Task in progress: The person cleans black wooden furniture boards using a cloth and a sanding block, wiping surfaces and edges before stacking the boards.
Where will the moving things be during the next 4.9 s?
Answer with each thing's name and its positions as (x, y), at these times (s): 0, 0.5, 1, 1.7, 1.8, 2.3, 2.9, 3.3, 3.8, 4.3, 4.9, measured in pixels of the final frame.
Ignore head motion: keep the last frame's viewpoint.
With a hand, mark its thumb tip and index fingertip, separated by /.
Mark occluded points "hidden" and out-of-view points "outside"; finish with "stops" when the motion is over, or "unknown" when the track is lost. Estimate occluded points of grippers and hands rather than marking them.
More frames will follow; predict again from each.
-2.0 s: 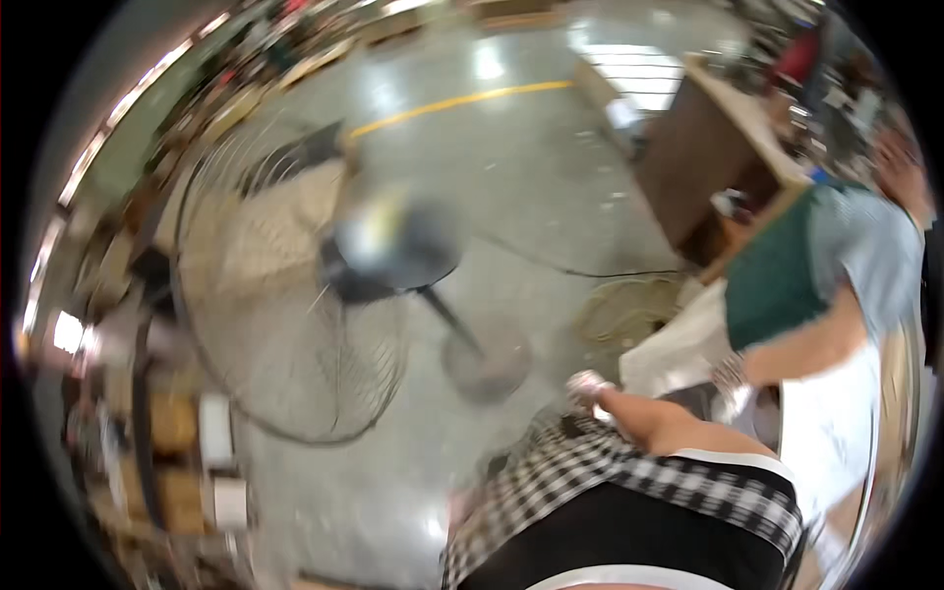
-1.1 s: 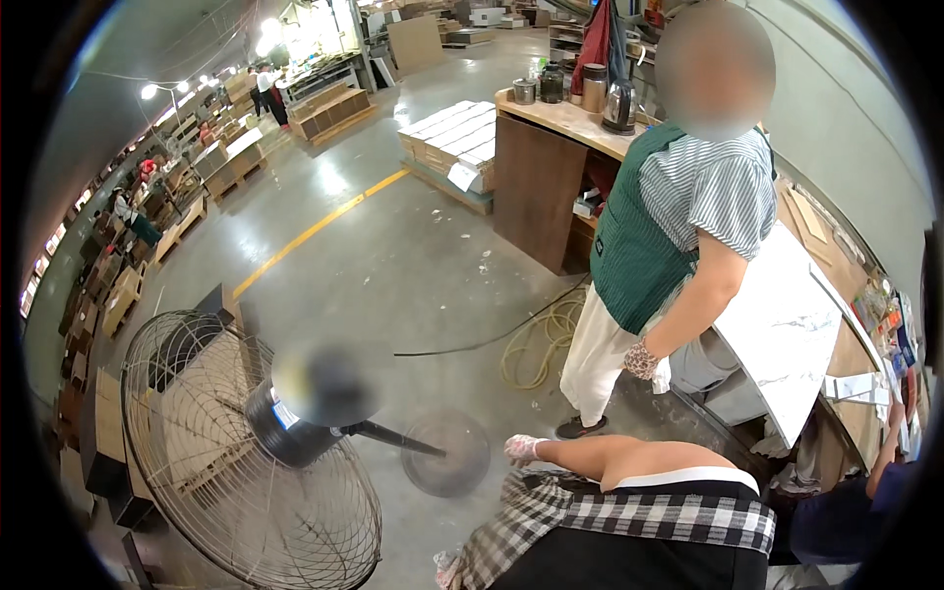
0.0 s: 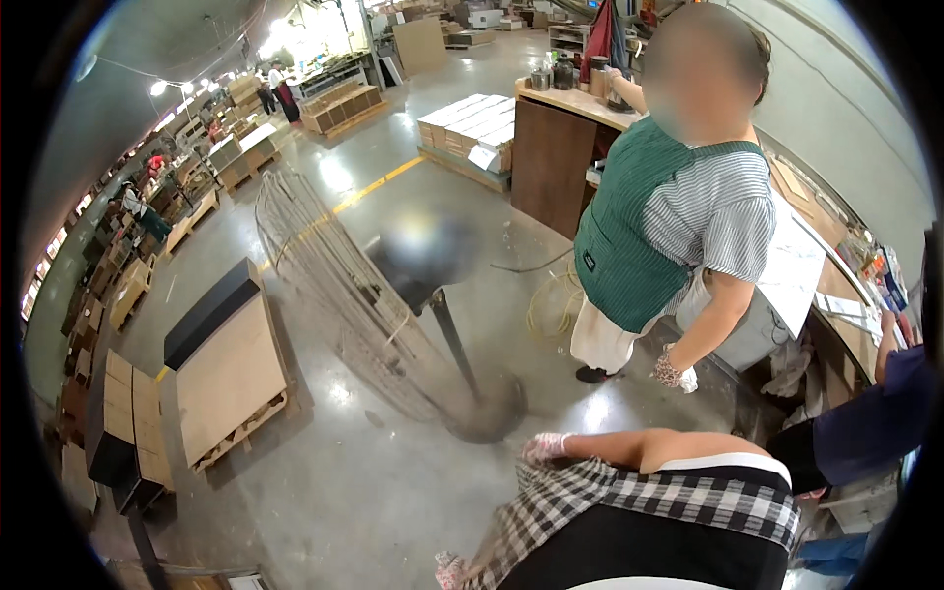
crumpled white cloth: (444, 560) (456, 528) (380, 537) (274, 513) (245, 512) (135, 514) (149, 544) (158, 551) (145, 554) (126, 558) hidden
left hand: (461, 546)/(452, 539) (466, 535)/(457, 528) (392, 537)/(389, 531) (282, 518)/(278, 509) (254, 514)/(249, 507) (134, 512)/(133, 517) (147, 546)/(148, 552) (156, 554)/(158, 561) (143, 558)/(147, 566) (121, 556)/(124, 565) unknown
right hand: (531, 455)/(523, 456) (536, 463)/(536, 463) (489, 472)/(489, 470) (366, 443)/(369, 441) (326, 434)/(327, 431) (214, 437)/(219, 439) (97, 480)/(101, 486) (84, 471)/(86, 473) (84, 487)/(84, 486) unknown

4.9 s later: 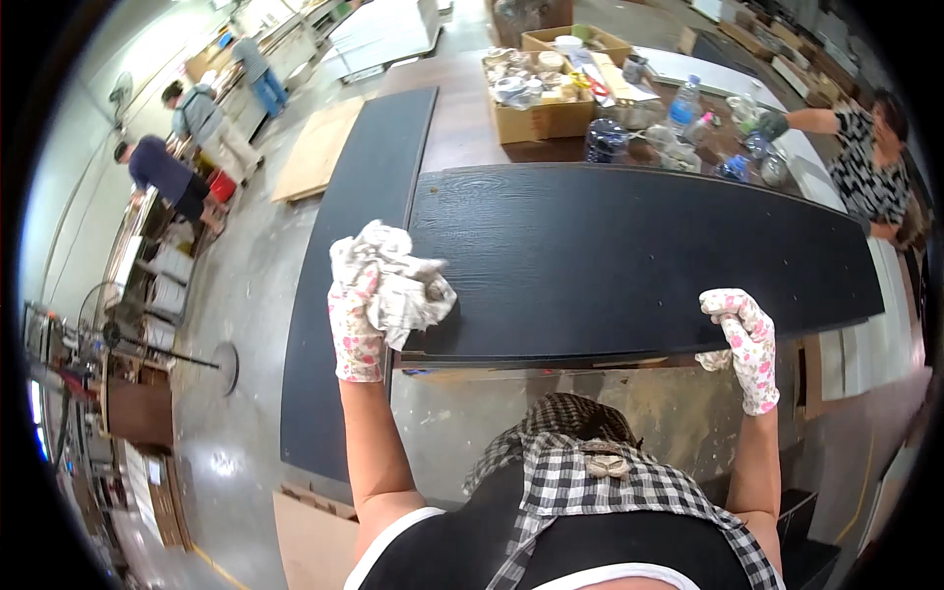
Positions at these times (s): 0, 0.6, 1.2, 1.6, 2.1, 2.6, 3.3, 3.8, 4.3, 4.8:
crumpled white cloth: (398, 283) (419, 447) (418, 468) (347, 349) (642, 299) (679, 304) (744, 282) (745, 271) (724, 271) (524, 298)
left hand: (373, 268)/(362, 239) (388, 452)/(393, 435) (387, 474)/(397, 459) (295, 361)/(279, 337) (632, 321)/(641, 283) (667, 329)/(676, 287) (754, 314)/(773, 287) (764, 301)/(773, 276) (749, 283)/(748, 272) (510, 330)/(530, 299)
right hand: (724, 320)/(713, 311) (708, 276)/(695, 269) (708, 277)/(697, 270) (709, 280)/(698, 272) (702, 276)/(693, 264) (764, 290)/(756, 279) (761, 264)/(749, 241) (763, 271)/(753, 254) (757, 212)/(743, 190) (500, 167)/(497, 162)

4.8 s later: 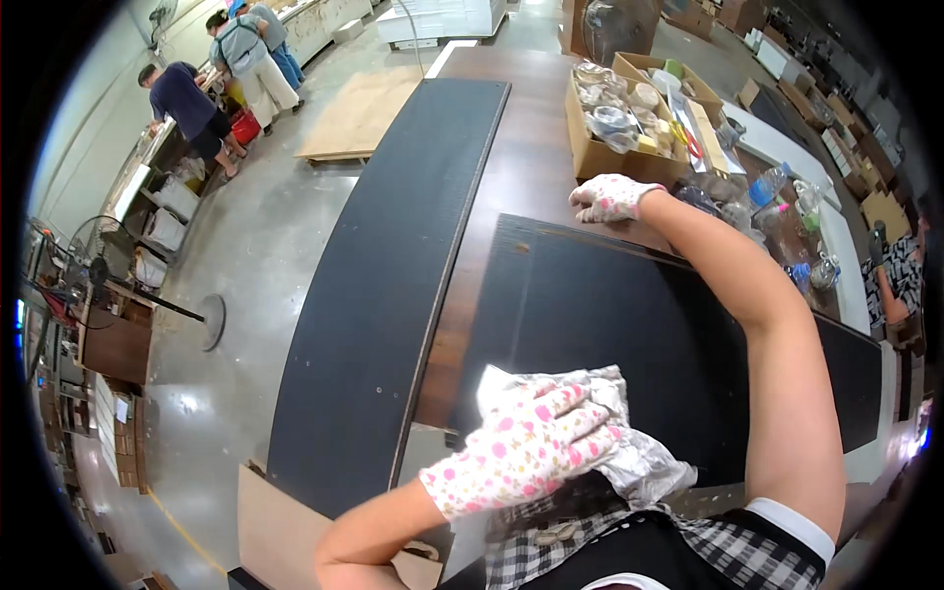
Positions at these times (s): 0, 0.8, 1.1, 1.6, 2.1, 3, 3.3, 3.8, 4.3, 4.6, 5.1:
crumpled white cloth: (605, 425) (579, 407) (583, 411) (622, 411) (680, 400) (615, 402) (612, 395) (611, 394) (609, 397) (608, 398) (609, 405)
small sanding block: hidden hidden (553, 182) (622, 251) (684, 328) (643, 241) (558, 210) (557, 216) (557, 242) (560, 240) (661, 241)
left hand: (580, 454)/(612, 430) (609, 471)/(631, 429) (600, 472)/(627, 434) (583, 434)/(617, 398) (659, 387)/(675, 326) (583, 418)/(607, 381) (589, 435)/(609, 385) (590, 431)/(611, 383) (590, 436)/(612, 393) (585, 446)/(608, 395) (570, 437)/(597, 389)
right hand: (582, 218)/(576, 206) (546, 243)/(555, 229) (551, 160)/(559, 164) (634, 199)/(604, 213) (701, 297)/(678, 293) (649, 263)/(641, 217) (576, 227)/(560, 194) (578, 229)/(558, 203) (566, 257)/(560, 235) (569, 259)/(565, 231) (660, 259)/(654, 242)

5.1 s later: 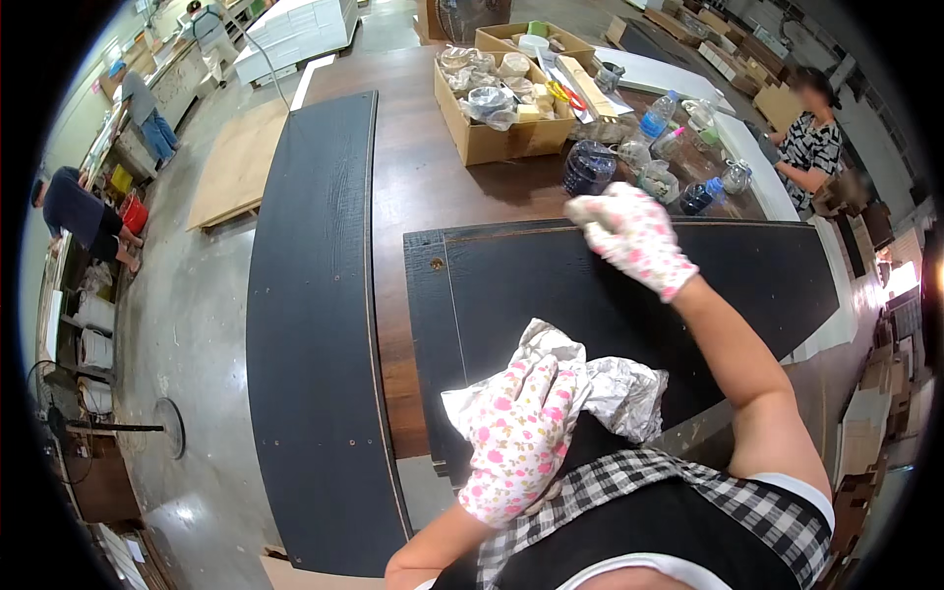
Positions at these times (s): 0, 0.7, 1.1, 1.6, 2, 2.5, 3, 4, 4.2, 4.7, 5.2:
crumpled white cloth: (581, 383) (586, 387) (579, 387) (591, 344) (615, 312) (613, 286) (654, 273) (757, 272) (758, 272) (767, 268) (754, 296)
small sanding block: (584, 212) (499, 223) (687, 212) (718, 209) (742, 214) (755, 213) (794, 224) (786, 229) (817, 233) (795, 227) (740, 221)
left hand: (555, 425)/(565, 374) (545, 426)/(563, 380) (533, 419)/(555, 383) (556, 356)/(564, 322) (583, 316)/(592, 287) (585, 285)/(588, 259) (638, 273)/(640, 251) (755, 265)/(755, 250) (757, 265)/(756, 250) (760, 265)/(764, 248) (739, 309)/(742, 282)
right hand: (587, 228)/(576, 213) (519, 237)/(507, 224) (688, 222)/(677, 214) (726, 217)/(718, 209) (740, 222)/(731, 213) (760, 221)/(753, 215) (783, 225)/(776, 222) (802, 234)/(796, 225) (820, 239)/(817, 230) (801, 234)/(796, 223) (748, 227)/(740, 216)

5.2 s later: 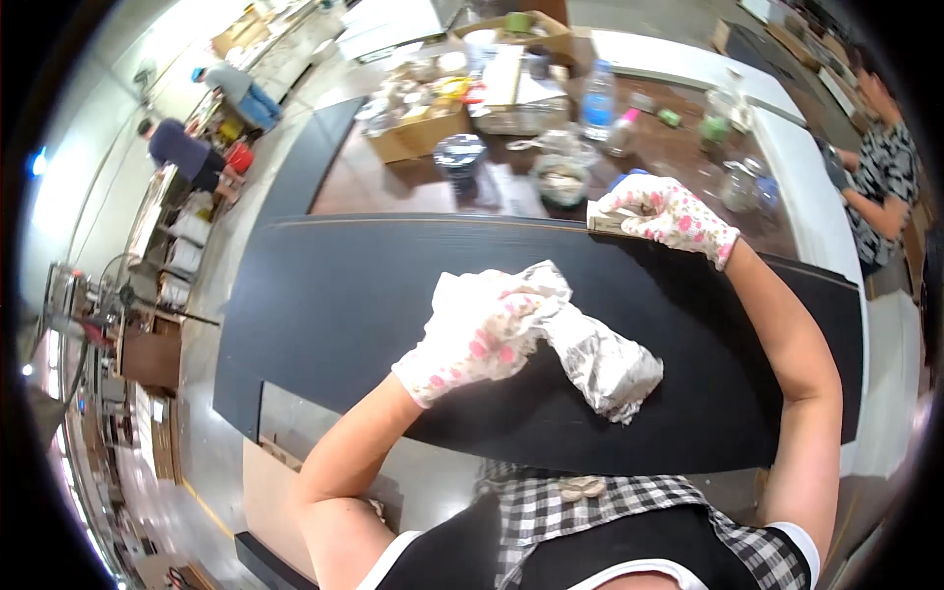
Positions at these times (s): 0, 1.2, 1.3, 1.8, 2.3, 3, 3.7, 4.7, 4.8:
crumpled white cloth: (572, 333) (356, 207) (420, 204) (733, 232) (845, 281) (499, 193) (544, 345) (527, 326) (521, 320)
small sanding block: (608, 220) (762, 313) (799, 360) (838, 365) (843, 382) (855, 381) (738, 251) (839, 285) (849, 290)
left hand: (519, 341)/(537, 304) (338, 216)/(334, 214) (393, 220)/(390, 213) (711, 236)/(704, 229) (844, 276)/(839, 268) (450, 206)/(444, 199) (490, 340)/(485, 323) (477, 338)/(465, 313) (474, 329)/(458, 312)
right hand: (630, 231)/(604, 211) (761, 324)/(774, 300) (793, 360)/(808, 342) (830, 386)/(862, 363) (839, 399)/(857, 379) (857, 385)/(864, 371) (735, 256)/(737, 249) (837, 303)/(843, 286) (846, 305)/(853, 288)

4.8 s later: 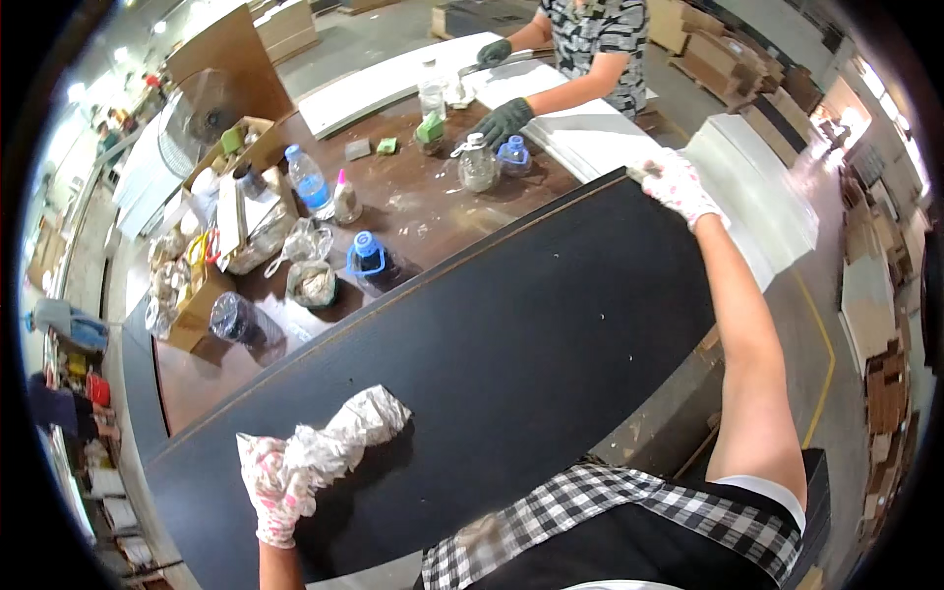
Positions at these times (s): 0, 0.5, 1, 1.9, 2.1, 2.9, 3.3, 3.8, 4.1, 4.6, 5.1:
crumpled white cloth: (339, 438) (344, 439) (244, 544) (139, 453) (171, 427) (537, 193) (645, 153) (680, 299) (672, 305) (729, 280) (678, 420)
small sanding block: (642, 173) (540, 222) (217, 426) (186, 400) (448, 346) (661, 316) (743, 284) (655, 162) (687, 213) (764, 305) (711, 323)
left hand: (307, 472)/(291, 464) (328, 488)/(305, 460) (244, 566)/(229, 550) (135, 475)/(132, 468) (164, 435)/(158, 425) (535, 205)/(518, 191) (630, 145)/(626, 129) (652, 309)/(660, 282) (642, 313)/(647, 291) (721, 281)/(722, 270) (635, 431)/(679, 409)
right hand: (648, 186)/(646, 167) (546, 236)/(550, 214) (224, 436)/(222, 428) (193, 412)/(191, 389) (457, 351)/(458, 324) (669, 345)/(678, 306) (747, 303)/(752, 278) (666, 174)/(659, 160) (699, 226)/(691, 210) (762, 321)/(771, 305) (708, 339)/(722, 321)

